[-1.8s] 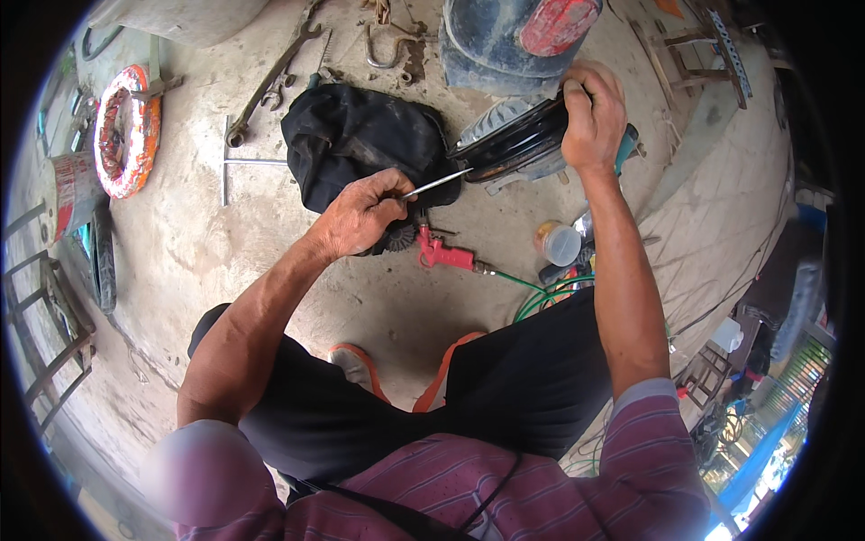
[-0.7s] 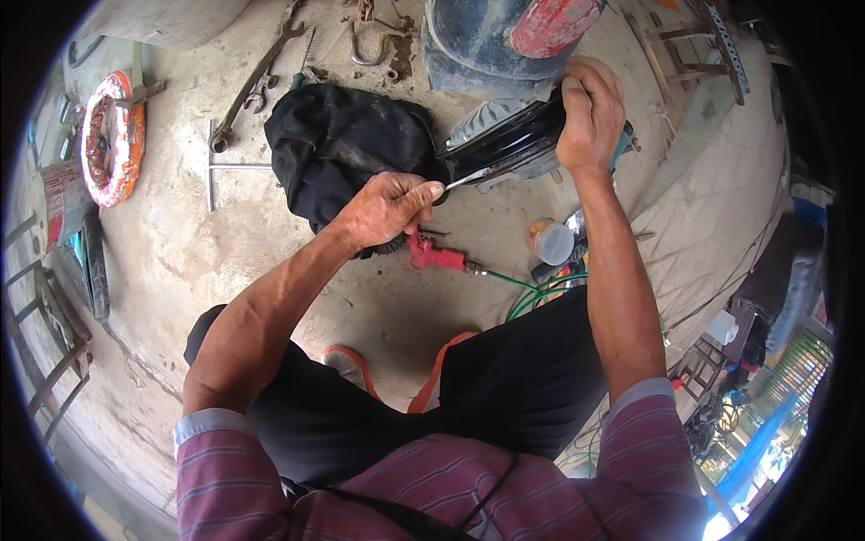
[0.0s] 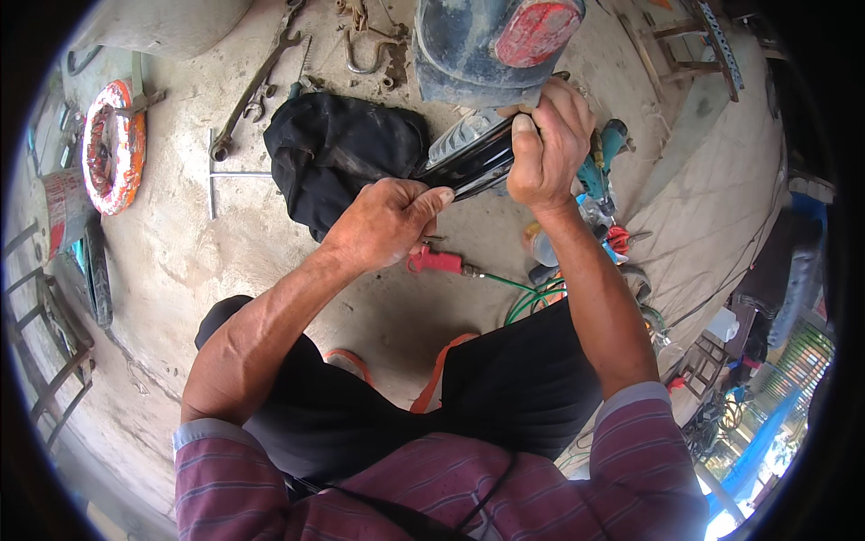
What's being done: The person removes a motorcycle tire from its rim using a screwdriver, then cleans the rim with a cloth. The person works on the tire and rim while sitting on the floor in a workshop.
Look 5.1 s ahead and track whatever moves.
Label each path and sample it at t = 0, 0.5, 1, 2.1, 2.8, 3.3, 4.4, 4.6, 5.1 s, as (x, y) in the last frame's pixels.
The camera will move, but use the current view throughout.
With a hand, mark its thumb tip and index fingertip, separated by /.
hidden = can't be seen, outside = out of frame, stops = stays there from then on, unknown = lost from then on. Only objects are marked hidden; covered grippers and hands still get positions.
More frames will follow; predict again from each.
metal screwdriver: (458, 192) (465, 181) (443, 198) (496, 165) (421, 179) (441, 159) (411, 187) (427, 171) (397, 183)
black motorcycle wheel rim: (487, 156) (506, 142) (493, 139) (508, 142) (497, 146) (498, 148) (479, 153) stops
left hand: (450, 188)/(423, 233) (459, 183)/(432, 221) (420, 216)/(446, 187) (454, 182)/(487, 158) (378, 226)/(409, 182) (412, 194)/(436, 161) (400, 207)/(422, 170) (405, 197)/(423, 161) (380, 210)/(393, 174)
right hand: (516, 121)/(511, 108) (551, 103)/(541, 86) (547, 79)/(527, 78) (560, 94)/(533, 88) (561, 92)/(536, 87) (557, 93)/(538, 88) (534, 96)/(521, 91) (535, 93)/(522, 90) (538, 87)/(524, 83)

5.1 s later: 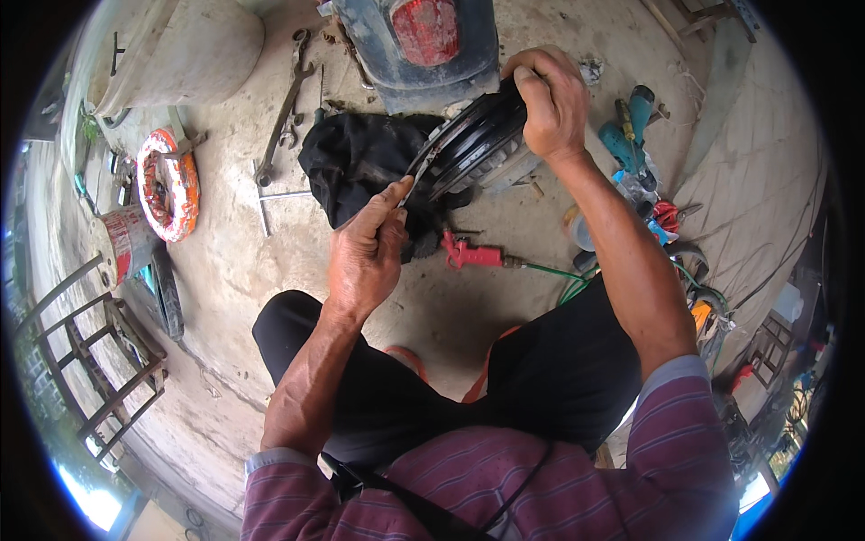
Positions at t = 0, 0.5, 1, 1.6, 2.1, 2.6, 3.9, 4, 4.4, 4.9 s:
metal screwdriver: (409, 188) (411, 167) (391, 180) (410, 149) (400, 173) (428, 152) (430, 144) (434, 143) (363, 191) (404, 188)
black motorcycle wheel rim: (480, 143) (481, 129) (461, 129) (461, 131) (460, 137) stops
left hand: (397, 214)/(404, 180) (401, 186)/(408, 159) (384, 199)/(383, 193) (400, 170)/(395, 179) (397, 191)/(393, 203) (416, 171)/(408, 182) (417, 168)/(404, 184) (419, 165)/(405, 180) (361, 213)/(359, 233) (394, 211)/(388, 229)
right hand: (521, 72)/(511, 70) (534, 58)/(521, 56) (508, 56)/(497, 55) (504, 58)/(495, 52) (502, 68)/(493, 63) (499, 71)/(491, 66) (490, 82)/(480, 75) (491, 83)/(480, 75) (519, 76)/(505, 77) (517, 76)/(503, 75)

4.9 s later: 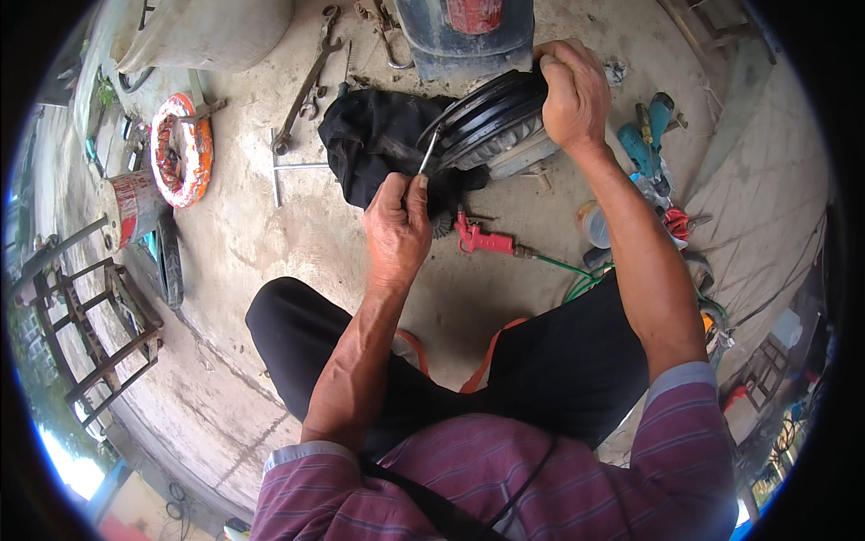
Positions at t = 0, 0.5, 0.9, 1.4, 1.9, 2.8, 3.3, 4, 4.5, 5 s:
metal screwdriver: (424, 162) (418, 159) (433, 174) (444, 152) (452, 150) (471, 122) (464, 129) (471, 125) (461, 122) (491, 113)
black motorcycle wheel rim: (489, 119) (510, 113) (499, 136) (506, 124) (509, 121) (511, 116) (506, 116) (512, 113) (512, 110) (509, 117)
left hand: (412, 184)/(405, 202) (411, 174)/(409, 192) (426, 189)/(425, 202) (443, 169)/(439, 183) (453, 161)/(447, 181) (457, 143)/(446, 159) (459, 149)/(446, 164) (467, 141)/(450, 155) (450, 145)/(433, 161) (479, 125)/(461, 136)
right hand: (546, 61)/(532, 60) (571, 53)/(558, 52) (503, 103)/(515, 78) (516, 81)/(539, 69) (527, 79)/(537, 70) (538, 71)/(543, 67) (534, 73)/(531, 66) (549, 68)/(533, 52) (552, 60)/(537, 50) (534, 64)/(526, 58)

